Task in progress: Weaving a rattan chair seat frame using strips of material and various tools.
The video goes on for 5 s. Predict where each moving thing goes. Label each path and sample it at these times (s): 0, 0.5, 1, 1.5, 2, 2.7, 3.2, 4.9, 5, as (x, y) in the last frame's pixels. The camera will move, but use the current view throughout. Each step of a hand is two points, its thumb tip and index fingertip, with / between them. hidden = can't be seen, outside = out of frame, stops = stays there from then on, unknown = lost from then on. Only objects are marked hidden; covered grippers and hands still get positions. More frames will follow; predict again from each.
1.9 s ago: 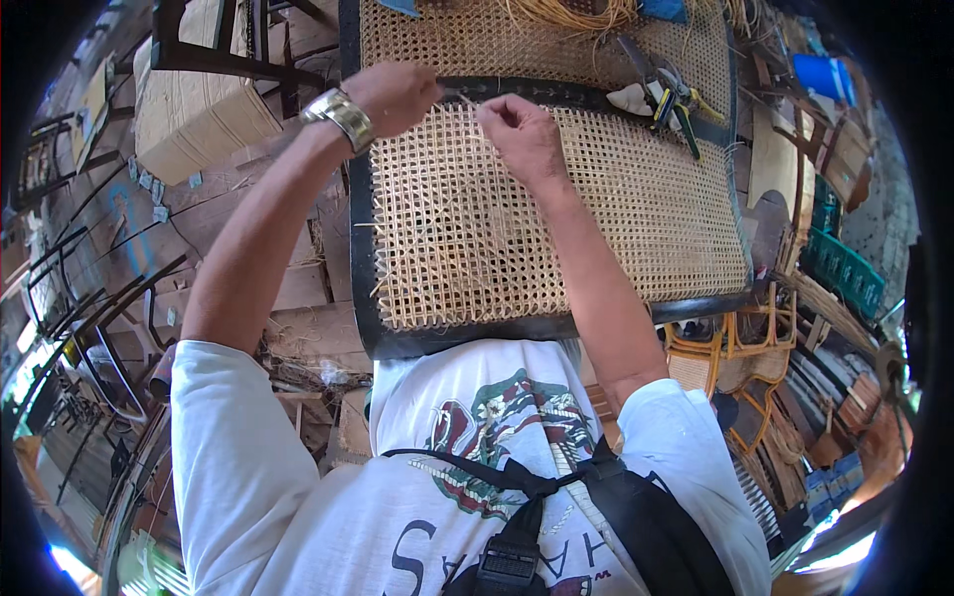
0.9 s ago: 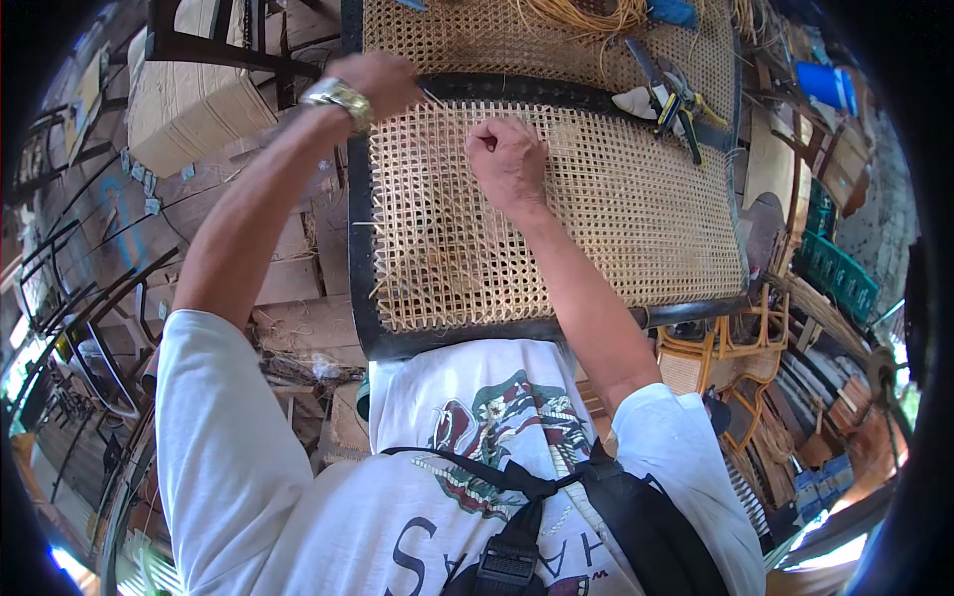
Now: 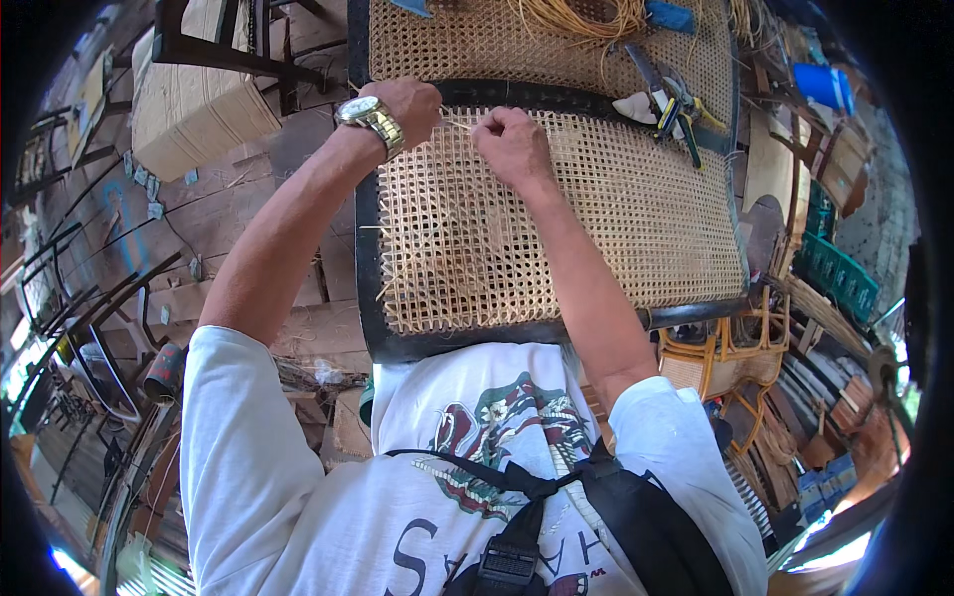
thin rattan strand: (458, 125) (470, 131) (466, 120) (438, 93) (457, 119) (447, 113) (416, 98) (440, 114) (444, 113)
left hand: (441, 120)/(424, 116) (451, 124)/(433, 122) (462, 112)/(436, 136) (442, 81)/(411, 72) (437, 111)/(425, 109) (445, 113)/(418, 113) (361, 102)/(344, 105) (428, 107)/(409, 117) (434, 106)/(413, 115)
right hand: (480, 127)/(488, 128) (487, 135)/(494, 139) (475, 129)/(480, 130) (451, 107)/(456, 99) (468, 121)/(475, 125) (457, 129)/(465, 129) (437, 124)/(443, 113) (447, 121)/(456, 118) (446, 119)/(456, 117)

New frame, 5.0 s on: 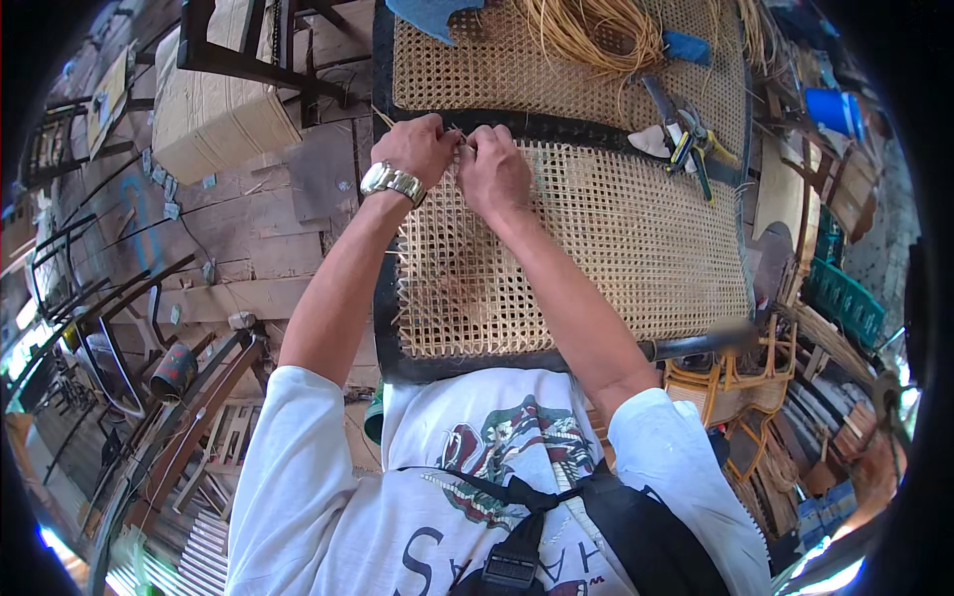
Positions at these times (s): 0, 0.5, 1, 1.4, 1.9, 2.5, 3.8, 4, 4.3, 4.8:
yellow and green pruning shears: (699, 146) (699, 146) (699, 146) (699, 146) (732, 147) (500, 204) (459, 192) (466, 187) (451, 180) (448, 183)
left hand: (453, 132)/(432, 140) (425, 109)/(404, 95) (425, 113)/(410, 94) (411, 107)/(417, 94) (412, 111)/(408, 98) (394, 104)/(378, 115) (430, 112)/(412, 109) (442, 114)/(424, 113) (435, 107)/(424, 112) (429, 103)/(422, 104)
right hand: (465, 146)/(474, 144) (581, 237)/(587, 226) (696, 316)/(713, 313) (690, 172)/(717, 120) (722, 159)/(734, 130) (520, 195)/(479, 210) (484, 170)/(448, 191) (478, 170)/(447, 194) (449, 167)/(435, 187) (446, 163)/(435, 174)

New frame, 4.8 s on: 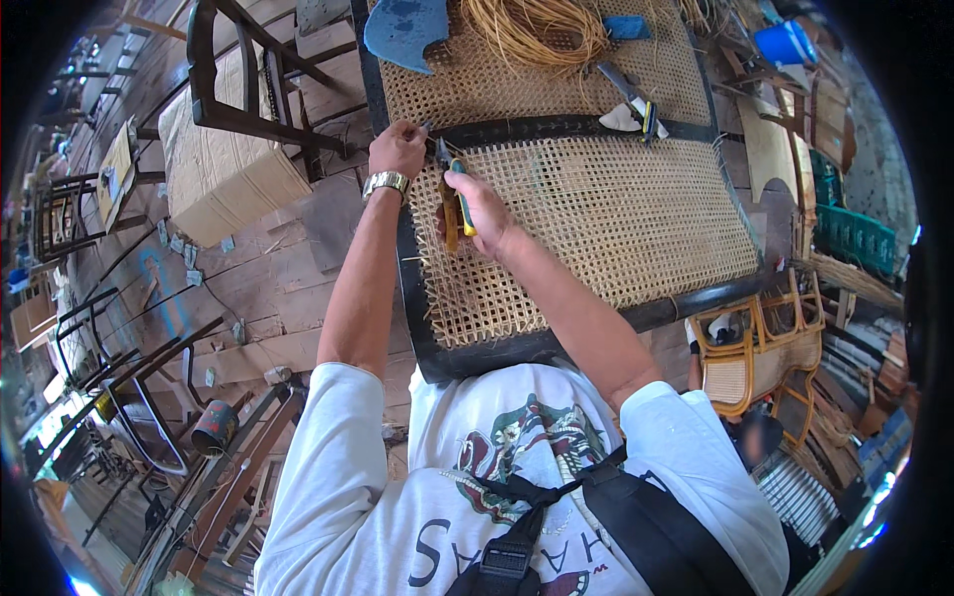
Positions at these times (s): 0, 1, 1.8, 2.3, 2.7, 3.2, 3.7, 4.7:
yellow and green pruning shears: (453, 185) (723, 259) (717, 306) (706, 298) (720, 294) (687, 148) stops
small metal blade tool: (425, 128) (363, 215) (647, 317) (651, 308) (650, 312) (670, 270) (651, 277) (654, 271)
short rattan strip: (675, 305) (675, 305) (675, 305) (676, 311) (675, 314) (712, 324) (709, 304) (687, 316)
left hand: (423, 131)/(416, 133) (394, 225)/(392, 231) (667, 321)/(658, 320) (666, 310)/(661, 319) (666, 319)/(661, 324) (688, 277)/(683, 279) (648, 285)/(654, 272) (650, 279)/(651, 269)
right hand: (448, 175)/(441, 188) (734, 261)/(708, 256) (728, 302)/(703, 307) (721, 298)/(694, 297) (733, 300)/(707, 294) (694, 278)/(688, 232) (685, 305)/(663, 303) (673, 313)/(661, 297)

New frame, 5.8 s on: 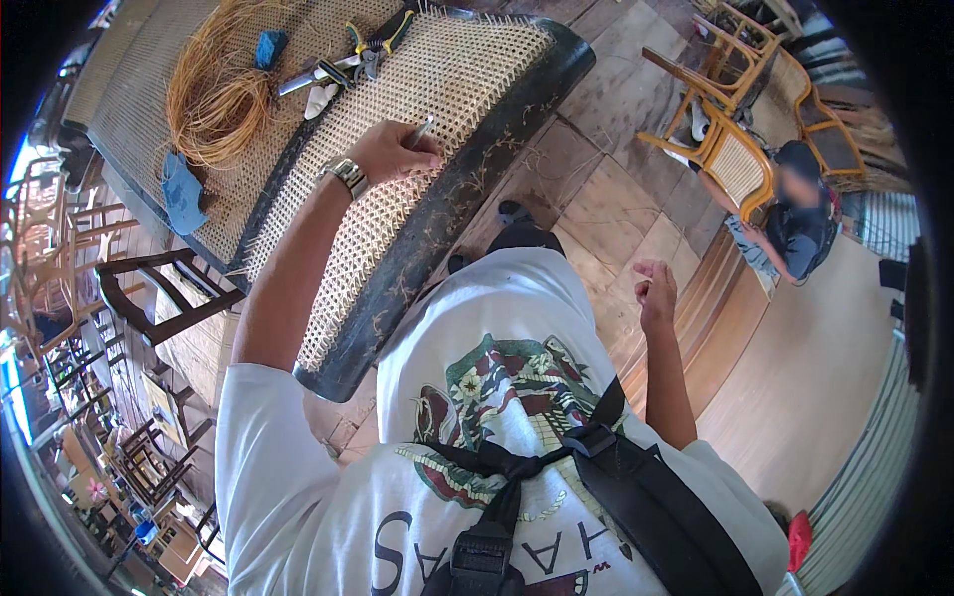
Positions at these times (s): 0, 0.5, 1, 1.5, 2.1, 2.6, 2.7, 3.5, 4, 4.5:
small metal blade tool: (422, 131) (438, 135) (449, 176) (464, 181) (405, 157) (413, 141) (415, 140) (430, 131) hidden hidden
yellow and black screwdriver: (335, 74) (335, 74) (335, 74) (317, 78) (493, 86) (473, 99) (457, 131) outside (410, 7) outside
short rattan strip: hidden (657, 165) (369, 32) hidden hidden hidden hidden outside outside outside
left hand: (441, 159)/(433, 157) (448, 166)/(433, 164) (449, 186)/(440, 181) (455, 194)/(445, 180) (436, 166)/(425, 173) (443, 162)/(433, 165) (443, 160)/(433, 163) (450, 158)/(438, 156) (439, 175)/(418, 166) (394, 382)/(392, 387)
right hand: (660, 261)/(644, 263) (650, 182)/(634, 189) (387, 33)/(402, 46) (318, 88)/(323, 72) (499, 83)/(505, 76) (479, 105)/(490, 89) (461, 128)/(470, 106) outside outside outside

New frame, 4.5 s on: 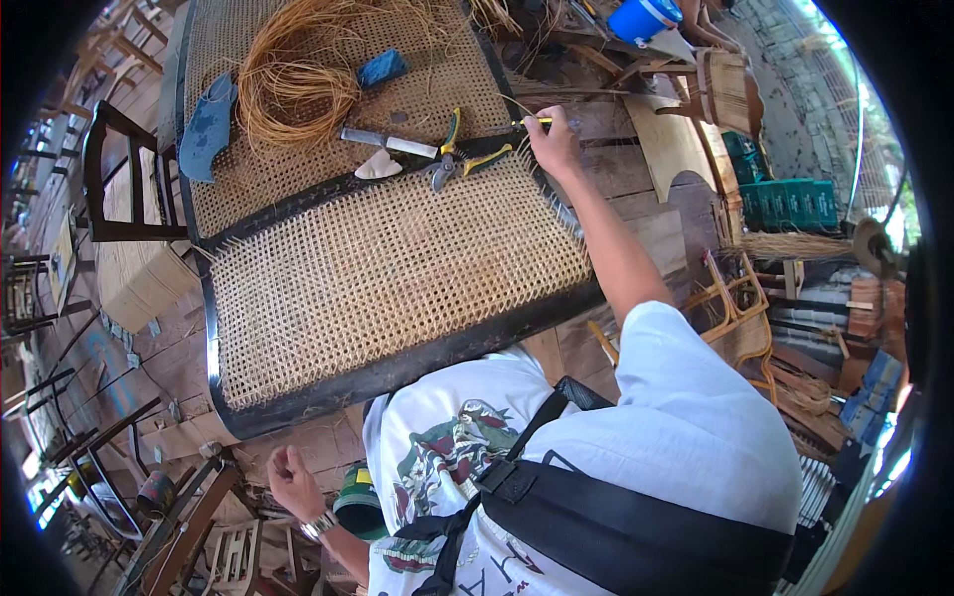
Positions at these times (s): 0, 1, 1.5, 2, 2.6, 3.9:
short rattan strip: (517, 104) hidden hidden hidden hidden (465, 365)
right hand: (527, 117)/(542, 114) (489, 110)/(512, 90) (445, 133)/(475, 104) (498, 272)/(502, 275) (610, 396)/(606, 400) (492, 382)/(487, 380)

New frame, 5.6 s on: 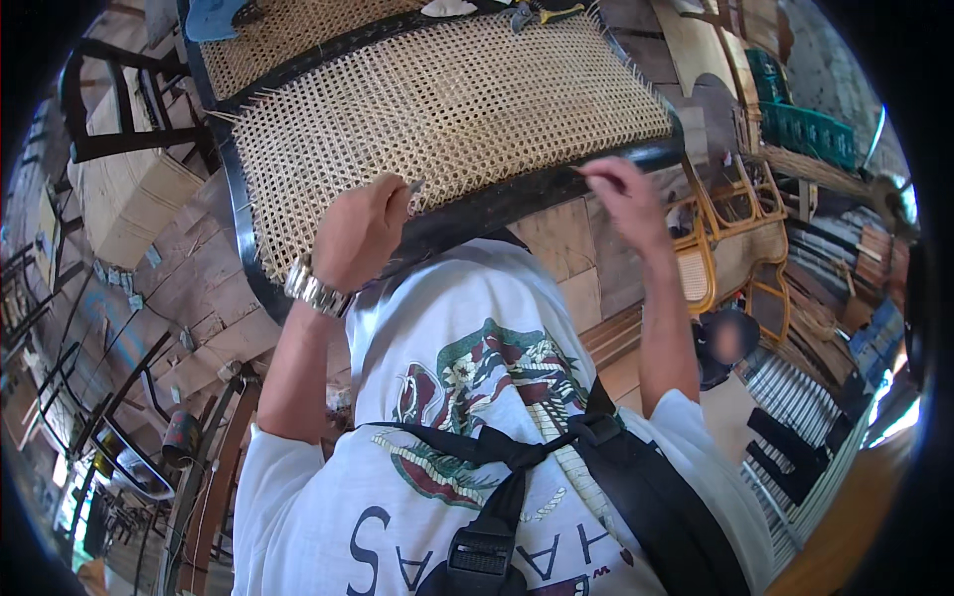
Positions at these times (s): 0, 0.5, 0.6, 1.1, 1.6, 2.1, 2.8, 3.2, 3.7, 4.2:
short rattan strip: (575, 168) (512, 168) (512, 166) (513, 161) (511, 160) (515, 162) (511, 162) stops
left hand: (409, 194)/(405, 196) (491, 167)/(471, 167) (490, 168)/(470, 170) (492, 163)/(474, 160) (494, 166)/(478, 162) (496, 159)/(483, 154) (501, 165)/(482, 158) (510, 156)/(490, 146) (502, 168)/(478, 164) (503, 165)/(480, 163)
right hand: (613, 183)/(607, 173) (536, 171)/(537, 166) (535, 169)/(538, 166) (537, 161)/(538, 160) (535, 161)/(535, 163) (538, 167)/(541, 164) (533, 163)/(535, 161) (530, 162)/(533, 159) (528, 163)/(530, 161) (520, 163)/(527, 165)

